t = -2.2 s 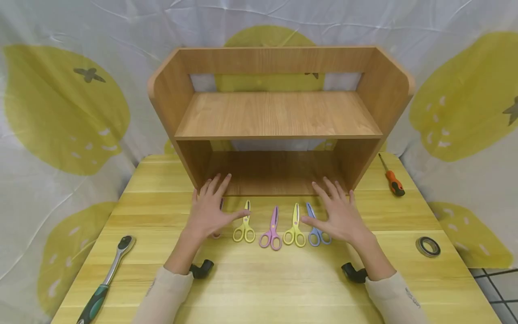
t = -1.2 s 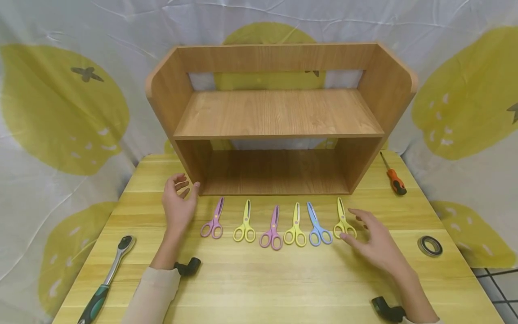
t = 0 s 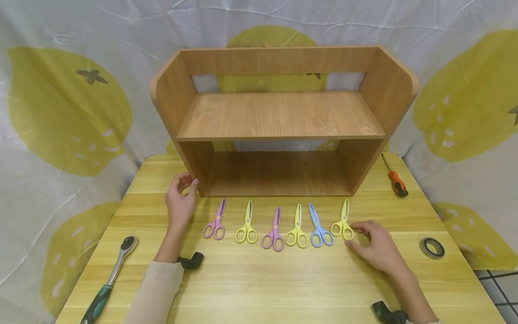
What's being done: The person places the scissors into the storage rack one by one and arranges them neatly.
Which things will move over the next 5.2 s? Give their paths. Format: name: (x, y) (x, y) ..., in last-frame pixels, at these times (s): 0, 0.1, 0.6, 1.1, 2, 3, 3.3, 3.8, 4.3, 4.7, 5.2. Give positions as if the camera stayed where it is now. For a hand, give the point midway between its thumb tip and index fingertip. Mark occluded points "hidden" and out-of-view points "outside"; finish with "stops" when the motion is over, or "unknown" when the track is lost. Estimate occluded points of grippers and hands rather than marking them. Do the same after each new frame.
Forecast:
yellow scissors: (343, 223) (343, 223) (345, 222) (345, 221) (310, 189) (241, 112) (222, 110) (208, 113) stops
right hand: (343, 235) (342, 235) (345, 233) (346, 229) (317, 203) (239, 120) (219, 115) (201, 115) (201, 127) (205, 122) (236, 136)

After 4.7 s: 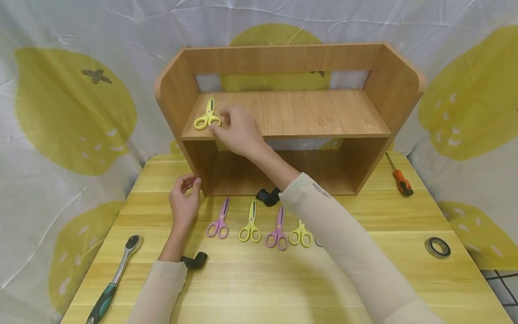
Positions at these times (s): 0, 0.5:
right hand: (208, 121) (239, 135)

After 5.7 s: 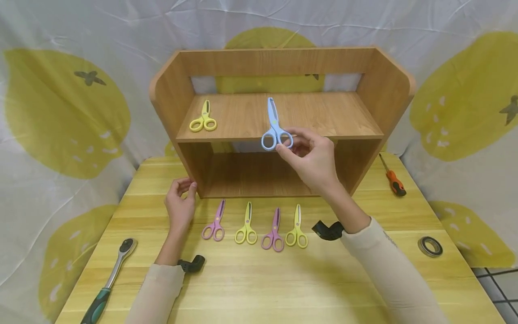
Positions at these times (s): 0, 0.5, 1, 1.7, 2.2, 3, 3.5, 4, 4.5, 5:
blue scissors: (275, 129) (248, 112) (236, 115) stops
right hand: (275, 140) (244, 119) (231, 118) (232, 122) (255, 128) (293, 183) (302, 218) (300, 230) (296, 239) (295, 239)

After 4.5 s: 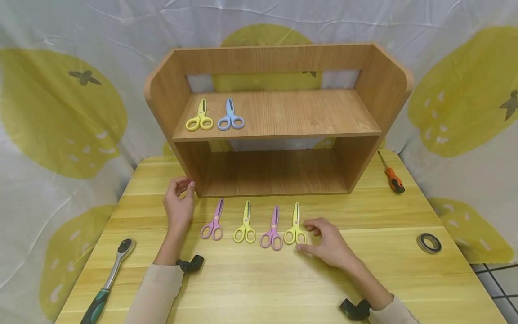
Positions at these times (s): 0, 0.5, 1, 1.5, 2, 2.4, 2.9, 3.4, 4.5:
yellow scissors: (295, 227) (295, 227) (298, 227) (299, 225) (297, 214) (301, 190) (290, 126) (272, 109) (258, 115)
right hand: (295, 237) (294, 238) (297, 237) (298, 233) (299, 224) (306, 203) (291, 137) (269, 114) (259, 116)

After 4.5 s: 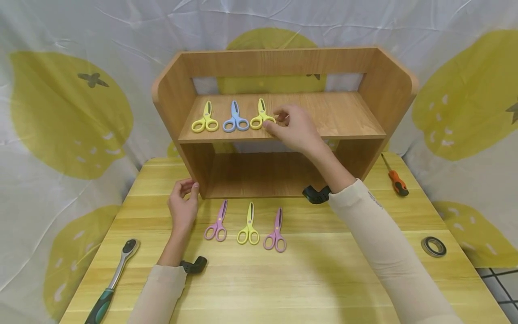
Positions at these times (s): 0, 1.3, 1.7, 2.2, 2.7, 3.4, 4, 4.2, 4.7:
pink scissors: (276, 233) (276, 233) (276, 233) (276, 233) (276, 233) (279, 232) (281, 228) (283, 225) (285, 210)
right hand: (264, 118) (287, 211) (281, 229) (277, 236) (273, 243) (277, 244) (280, 235) (282, 233) (286, 220)

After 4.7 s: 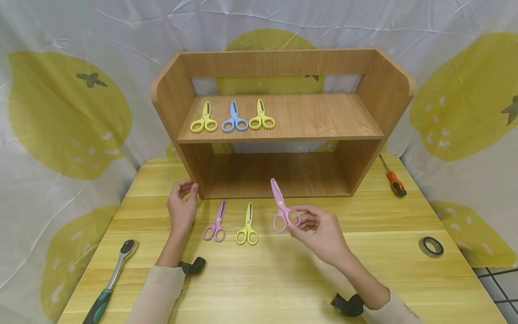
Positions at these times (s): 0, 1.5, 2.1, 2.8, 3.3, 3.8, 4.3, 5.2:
pink scissors: (283, 210) (294, 109) (289, 114) stops
right hand: (284, 220) (291, 113) (287, 121) (304, 117) (308, 148) (281, 189) (258, 217) (247, 235)

